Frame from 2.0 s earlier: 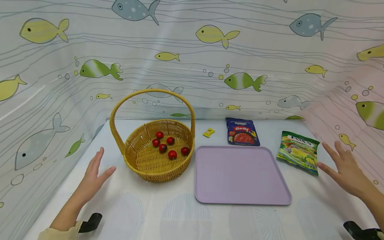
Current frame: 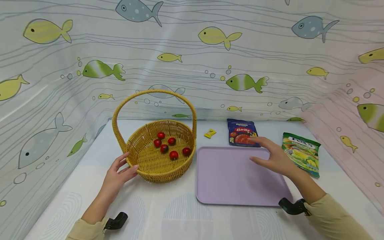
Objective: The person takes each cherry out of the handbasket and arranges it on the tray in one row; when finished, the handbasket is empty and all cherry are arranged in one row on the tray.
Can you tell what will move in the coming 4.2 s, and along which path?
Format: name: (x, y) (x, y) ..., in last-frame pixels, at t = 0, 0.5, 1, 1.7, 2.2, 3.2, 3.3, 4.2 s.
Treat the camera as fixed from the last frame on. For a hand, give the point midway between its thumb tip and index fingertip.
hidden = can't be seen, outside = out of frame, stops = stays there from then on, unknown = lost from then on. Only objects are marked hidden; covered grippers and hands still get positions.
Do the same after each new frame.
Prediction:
right hand: (247, 150) (227, 147) (203, 145) (172, 140) (157, 138) (157, 144) (159, 145) (159, 153)

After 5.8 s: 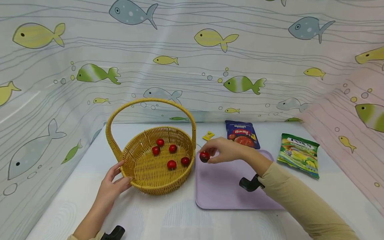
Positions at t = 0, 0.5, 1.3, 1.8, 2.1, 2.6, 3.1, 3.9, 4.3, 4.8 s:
dark red cherry: (205, 157) (218, 167) (218, 173) stops
right hand: (201, 159) (214, 169) (216, 175) (215, 171) (208, 163) (191, 159) (167, 158) (146, 149) (150, 150) (153, 156)

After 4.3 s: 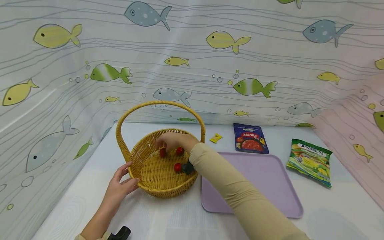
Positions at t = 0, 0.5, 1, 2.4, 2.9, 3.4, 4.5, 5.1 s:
red cherry: (163, 153) (163, 155) (159, 154) (207, 164) (227, 168) (238, 173) (237, 177) (238, 177)
right hand: (158, 150) (161, 156) (154, 157) (202, 168) (221, 172) (233, 176) (234, 179) (224, 164)

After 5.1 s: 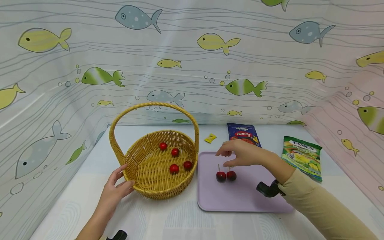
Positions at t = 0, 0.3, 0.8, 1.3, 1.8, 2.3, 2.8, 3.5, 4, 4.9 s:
red cherry: (163, 146) (163, 146) (163, 146) (163, 146) (163, 146) (163, 146) (163, 147) (160, 159) (157, 161) (169, 164)
right hand: (217, 164) (205, 162) (187, 164) (167, 160) (153, 152) (156, 148) (160, 147) (158, 159) (154, 164) (164, 167)

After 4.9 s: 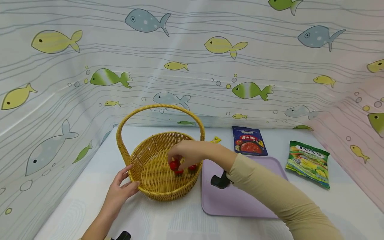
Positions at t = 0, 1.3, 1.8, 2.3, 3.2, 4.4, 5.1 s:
red cherry: (175, 165) (237, 171) (248, 176) stops
right hand: (170, 168) (233, 174) (245, 178) (243, 181) (235, 166) (184, 165) (163, 151)

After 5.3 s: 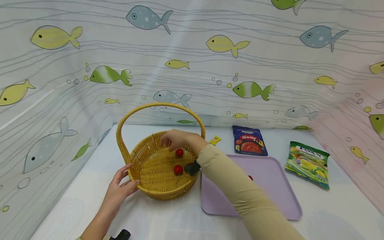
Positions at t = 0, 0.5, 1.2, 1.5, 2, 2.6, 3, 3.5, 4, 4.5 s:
red cherry: (179, 153) (179, 153) (176, 157) (172, 157) (168, 159) (194, 164) (215, 163) (244, 168) (260, 177) (260, 182)
right hand: (161, 149) (174, 151) (174, 158) (170, 158) (165, 160) (191, 167) (212, 167) (241, 172) (258, 180) (258, 184)

